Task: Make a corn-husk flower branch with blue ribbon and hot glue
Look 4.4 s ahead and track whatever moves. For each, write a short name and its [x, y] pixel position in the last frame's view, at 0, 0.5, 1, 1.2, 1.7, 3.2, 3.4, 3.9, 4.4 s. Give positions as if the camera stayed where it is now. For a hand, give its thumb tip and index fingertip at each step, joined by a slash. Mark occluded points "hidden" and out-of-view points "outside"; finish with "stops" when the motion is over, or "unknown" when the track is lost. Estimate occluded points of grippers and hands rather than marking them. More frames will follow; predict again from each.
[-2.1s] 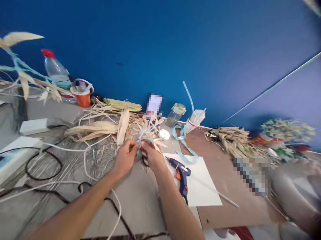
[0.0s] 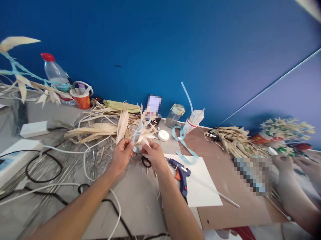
corn-husk flower branch with blue ribbon-wrapped stem: [140, 130] [139, 131] [134, 129] [134, 128] [134, 130] [122, 131] [131, 129] [127, 130] [129, 130]
left hand: [135, 142]/[133, 145] [138, 142]/[135, 144] [135, 142]/[134, 142] [134, 142]/[134, 142] [137, 142]/[135, 143] [136, 142]/[135, 141] [135, 143]/[138, 139] [137, 145]/[138, 144] [131, 139]/[137, 139]
right hand: [142, 142]/[143, 147] [136, 148]/[137, 149] unknown

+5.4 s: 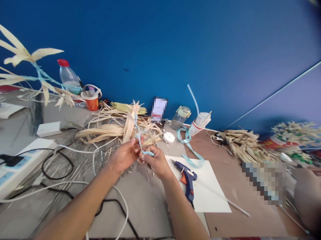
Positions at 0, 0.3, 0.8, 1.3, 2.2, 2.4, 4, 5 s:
corn-husk flower branch with blue ribbon-wrapped stem: [137, 129] [135, 130] [135, 133] [129, 133] [144, 131] [144, 131] [148, 134] [139, 127]
left hand: [137, 140]/[142, 140] [137, 142]/[138, 144] [139, 142]/[145, 142] [142, 142]/[139, 146] [146, 147]/[147, 147] [147, 147]/[146, 147] [143, 148]/[142, 151] [140, 142]/[139, 144]
right hand: [142, 156]/[146, 157] [139, 159]/[145, 158] [140, 160]/[147, 159] [140, 158]/[142, 159] [142, 153]/[143, 155] [143, 152]/[143, 153] [149, 146]/[149, 142] [171, 138]/[171, 134]

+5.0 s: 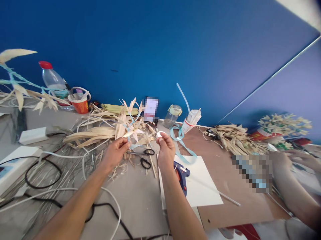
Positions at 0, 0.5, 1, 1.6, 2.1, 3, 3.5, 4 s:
corn-husk flower branch with blue ribbon-wrapped stem: [130, 128] [137, 131] [143, 134] [143, 134] [141, 134] [139, 134] [138, 133] [137, 131]
left hand: [132, 143]/[131, 145] [137, 147]/[135, 150] [139, 151]/[138, 155] [140, 151]/[137, 154] [139, 150]/[136, 153] [138, 150]/[136, 153] [138, 149]/[135, 151] [137, 147]/[136, 147]
right hand: [162, 137]/[162, 133] [154, 143]/[154, 138] [151, 143]/[152, 143] [152, 138]/[151, 140] [147, 143]/[147, 147] [144, 143]/[145, 149] [145, 143]/[145, 147] [150, 140]/[152, 140]

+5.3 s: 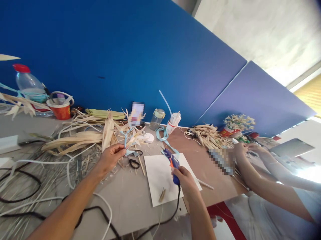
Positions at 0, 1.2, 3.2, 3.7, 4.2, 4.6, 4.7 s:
corn-husk flower branch with blue ribbon-wrapped stem: [128, 134] [125, 134] hidden [134, 137] [139, 141] stops
blue hot glue gun with orange trigger: [174, 163] [149, 156] [167, 161] [167, 165] stops
right hand: [171, 168]/[174, 171] [146, 160]/[144, 165] [168, 160]/[171, 175] [134, 151]/[136, 156] [137, 150]/[137, 152] [138, 151]/[139, 154] [138, 152]/[137, 152]

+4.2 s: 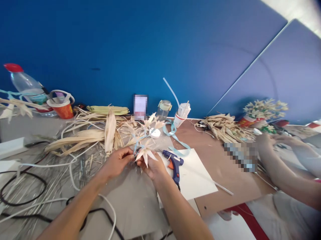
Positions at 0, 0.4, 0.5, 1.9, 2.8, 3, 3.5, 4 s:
corn-husk flower branch with blue ribbon-wrapped stem: [142, 139] [142, 138] [141, 138] [138, 141] [136, 141] [140, 142] [130, 139] [123, 138]
right hand: [140, 148]/[141, 151] [141, 150]/[143, 153] [140, 152]/[140, 151] [140, 154]/[141, 153] [141, 154]/[140, 149] [141, 151]/[138, 150] [140, 147]/[135, 157] [135, 158]/[135, 157]

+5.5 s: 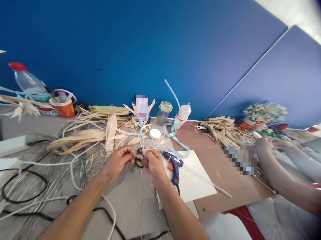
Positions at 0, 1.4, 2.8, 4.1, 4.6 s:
corn-husk flower branch with blue ribbon-wrapped stem: [141, 133] [141, 132] [128, 139] [133, 142] [138, 144]
right hand: [144, 153]/[146, 156] [143, 154]/[146, 156] [131, 165]/[136, 167] [130, 163]/[135, 165] [135, 157]/[135, 162]

